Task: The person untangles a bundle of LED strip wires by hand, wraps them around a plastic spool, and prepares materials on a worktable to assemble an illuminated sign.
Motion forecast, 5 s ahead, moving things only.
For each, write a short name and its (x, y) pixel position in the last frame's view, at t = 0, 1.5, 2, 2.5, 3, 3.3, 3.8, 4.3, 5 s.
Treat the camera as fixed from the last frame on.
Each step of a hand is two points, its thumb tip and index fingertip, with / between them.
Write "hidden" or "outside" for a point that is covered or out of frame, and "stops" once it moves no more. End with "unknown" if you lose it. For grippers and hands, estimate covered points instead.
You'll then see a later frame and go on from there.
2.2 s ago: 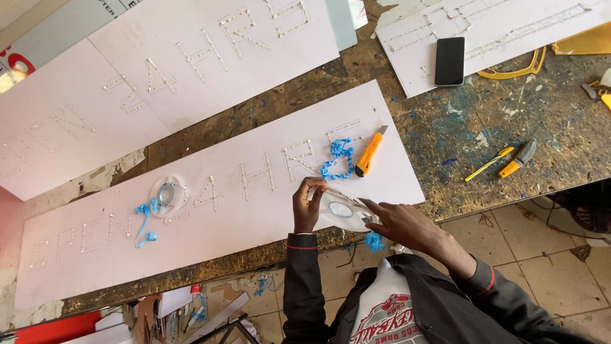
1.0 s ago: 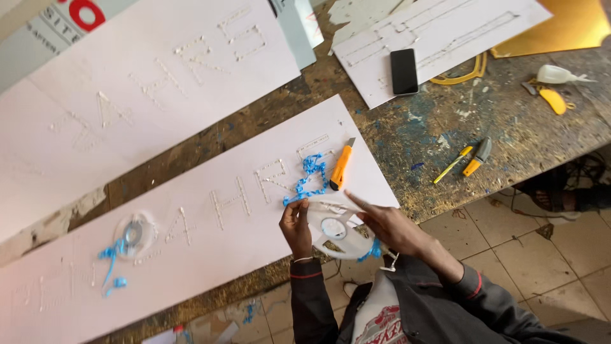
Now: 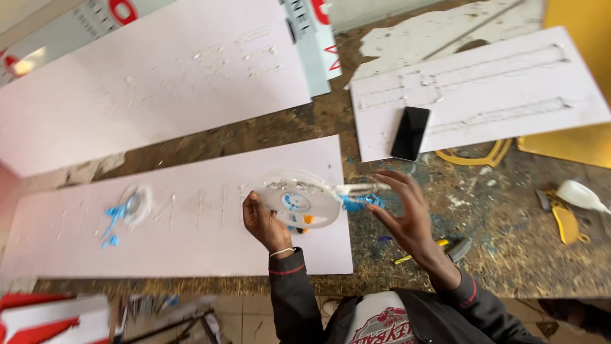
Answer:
white plastic spool with LED strip: (298, 200) (235, 235) (251, 232) (208, 244) (248, 243) (253, 248) (270, 231) (274, 235) (292, 236)
curly blue backing tape: (361, 203) (358, 264) (373, 261) (407, 257) (393, 261) stops
left hand: (255, 191)/(258, 193) (195, 238)/(197, 236) (212, 229)/(213, 227) (175, 261)/(177, 258) (197, 253)/(194, 252) (207, 250)/(207, 248) (229, 243)/(226, 241) (234, 242)/(229, 236) (255, 243)/(258, 231)
right hand: (370, 207)/(380, 186) (376, 228)/(366, 249) (375, 235)/(380, 260) (426, 215)/(421, 223) (314, 241)/(307, 222) (305, 247)/(309, 249) (310, 234)/(312, 236) (315, 241)/(311, 238) (339, 209)/(337, 221)

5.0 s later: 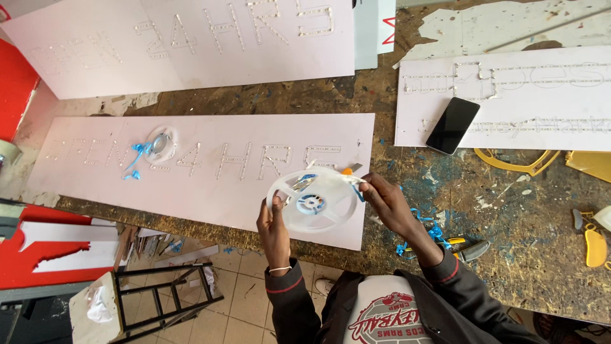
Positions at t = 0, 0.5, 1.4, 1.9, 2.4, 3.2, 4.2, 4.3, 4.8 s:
white plastic spool with LED strip: (312, 200) (295, 199) (324, 182) (322, 185) (312, 182) (335, 175) (336, 187) (337, 194) (355, 217)
left hand: (275, 199)/(278, 189) (258, 198)/(262, 188) (301, 198)/(296, 181) (278, 187)/(291, 182) (275, 198)/(277, 188) (308, 196)/(305, 183) (300, 188)/(301, 180) (297, 190)/(298, 182) (314, 193)/(321, 189)
right hand: (364, 182)/(359, 194) (349, 193)/(344, 187) (369, 183)/(363, 195) (366, 179)/(355, 172) (361, 191)/(346, 194) (377, 184)/(366, 187) (379, 187)/(374, 207) (373, 198)/(371, 213) (388, 252)/(373, 223)

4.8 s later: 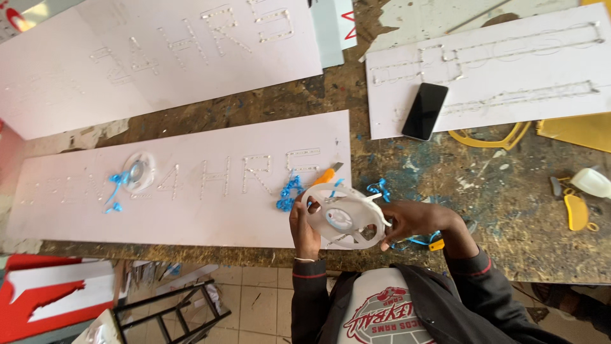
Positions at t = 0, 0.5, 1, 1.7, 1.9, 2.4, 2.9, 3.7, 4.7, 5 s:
white plastic spool with LED strip: (343, 217) (336, 203) (335, 206) (350, 212) (347, 212) (339, 207) (330, 197) (322, 195) (303, 212) (290, 231)
left hand: (299, 200)/(306, 194) (299, 198)/(304, 194) (302, 200)/(307, 193) (315, 196)/(319, 191) (312, 194)/(316, 189) (303, 196)/(306, 190) (296, 201)/(298, 193) (297, 209)/(296, 200) (288, 231)/(289, 221) (287, 246)/(282, 239)
right hand: (380, 247)/(361, 221) (423, 139)/(421, 120) (421, 143)/(417, 135) (378, 190)/(371, 183) (380, 189)/(368, 184) (376, 188)/(367, 183) (357, 192)/(352, 183) (356, 194)/(348, 178) (337, 207)/(332, 201) (324, 230)/(320, 230)

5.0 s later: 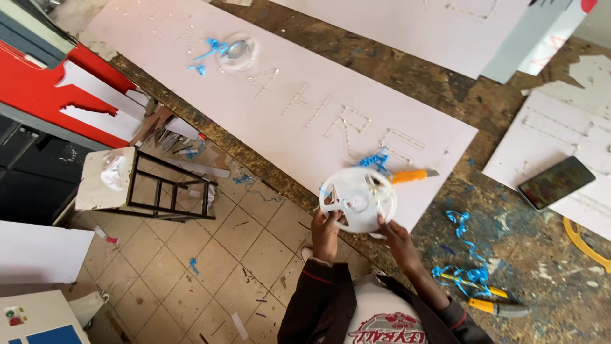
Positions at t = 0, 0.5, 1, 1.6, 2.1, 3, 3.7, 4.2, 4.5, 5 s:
white plastic spool with LED strip: (357, 200) (349, 208) (389, 240) (488, 208) stops
curly blue backing tape: (374, 161) (374, 161) (374, 161) (340, 173) (428, 223) (344, 200) (286, 139) (266, 115) (264, 113) (263, 133)
curly blue backing tape: (464, 263) (464, 263) (464, 263) (448, 266) (447, 226) hidden hidden hidden hidden hidden
short blue backing tape: (209, 54) (209, 54) (209, 54) (209, 54) (209, 54) (209, 54) (209, 54) (211, 62) (212, 57) (239, 110)
left hand: (337, 209)/(335, 200) (304, 206)/(306, 198) (339, 201)/(339, 198) (324, 177)/(326, 169) (424, 223)/(426, 211) (329, 177)/(350, 192) (265, 126)/(278, 130) (223, 46)/(214, 42) (210, 55)/(212, 59) (246, 133)/(248, 123)
right hand: (381, 219)/(372, 215) (379, 214)/(374, 209) (428, 241)/(421, 233) (440, 282)/(465, 249) (430, 238)/(430, 229) (341, 190)/(340, 184) (295, 126)/(293, 132) (269, 98)/(267, 108) (267, 99)/(267, 100) (261, 129)/(265, 140)

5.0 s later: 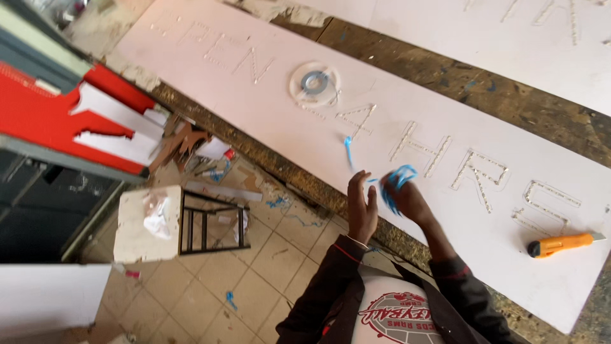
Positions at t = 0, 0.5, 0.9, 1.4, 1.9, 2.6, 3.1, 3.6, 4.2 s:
curly blue backing tape: (394, 186) (415, 252) (403, 297) outside outside outside hidden hidden hidden
left hand: (375, 187)/(372, 173) (395, 237)/(415, 253) (402, 263)/(400, 279) (374, 330)/(362, 338) outside outside outside outside/(310, 340) (295, 249)/(310, 241)
right hand: (386, 179)/(389, 192) (394, 264)/(412, 261) (423, 302)/(426, 280) (379, 319)/(368, 308) outside outside outside outside (272, 273)/(279, 257)

